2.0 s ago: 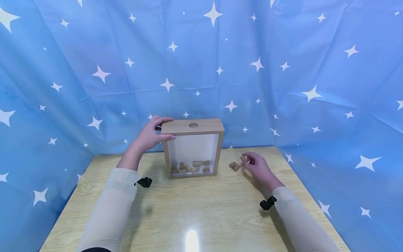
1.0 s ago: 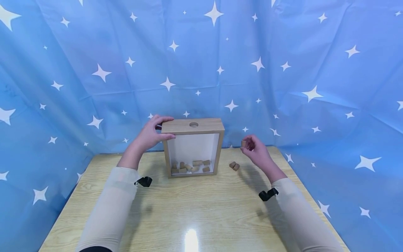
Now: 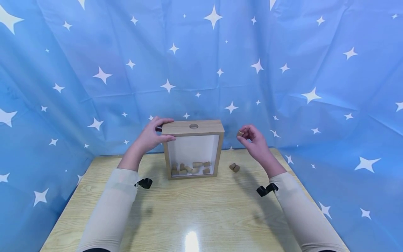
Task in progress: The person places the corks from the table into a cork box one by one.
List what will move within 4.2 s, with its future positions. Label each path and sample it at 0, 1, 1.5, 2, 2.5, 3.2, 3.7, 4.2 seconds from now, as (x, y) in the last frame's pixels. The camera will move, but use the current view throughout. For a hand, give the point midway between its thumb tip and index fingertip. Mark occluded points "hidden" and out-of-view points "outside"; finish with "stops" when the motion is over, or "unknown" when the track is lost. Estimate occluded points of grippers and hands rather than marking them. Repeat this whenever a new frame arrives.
tan wine cork: (240, 134) (222, 120) (208, 119) (199, 120) (194, 122) (190, 164) stops
right hand: (244, 135) (227, 122) (213, 121) (203, 121) (198, 123) (198, 125) (212, 125) (231, 130)

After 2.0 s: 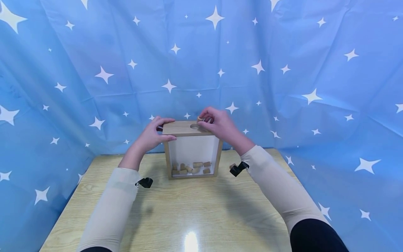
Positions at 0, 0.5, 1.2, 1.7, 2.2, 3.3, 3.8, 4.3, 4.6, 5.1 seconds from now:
tan wine cork: (200, 120) (195, 122) (191, 164) stops
right hand: (203, 121) (199, 123) (199, 125) (213, 125) (232, 130) (243, 161) (243, 167) stops

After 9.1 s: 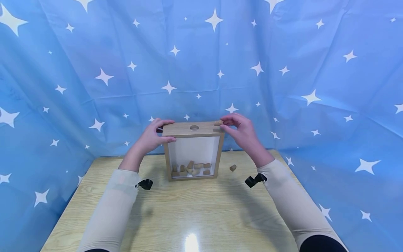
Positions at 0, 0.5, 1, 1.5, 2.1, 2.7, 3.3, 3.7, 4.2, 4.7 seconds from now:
tan wine cork: (219, 123) (206, 123) (197, 125) (194, 128) (201, 169) stops
right hand: (225, 123) (214, 121) (204, 123) (200, 126) (198, 125) (209, 124) (234, 130) (239, 141) (238, 156) (237, 164)

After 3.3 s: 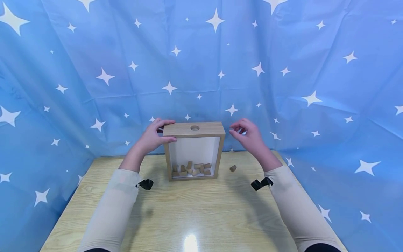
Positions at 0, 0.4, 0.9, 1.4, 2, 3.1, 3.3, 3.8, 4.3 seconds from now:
tan wine cork: (233, 168) (233, 168) (233, 168) (233, 168) (234, 168) (235, 168) (236, 167) (237, 164) (237, 161)
right hand: (234, 130) (239, 141) (238, 157) (237, 164) (237, 167) (237, 168) (238, 167) (239, 163) (239, 162)

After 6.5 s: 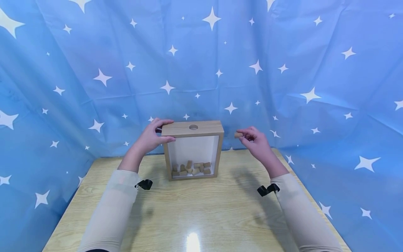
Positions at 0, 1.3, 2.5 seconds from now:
tan wine cork: (239, 134) (219, 122) (195, 125)
right hand: (243, 135) (226, 121) (203, 123)

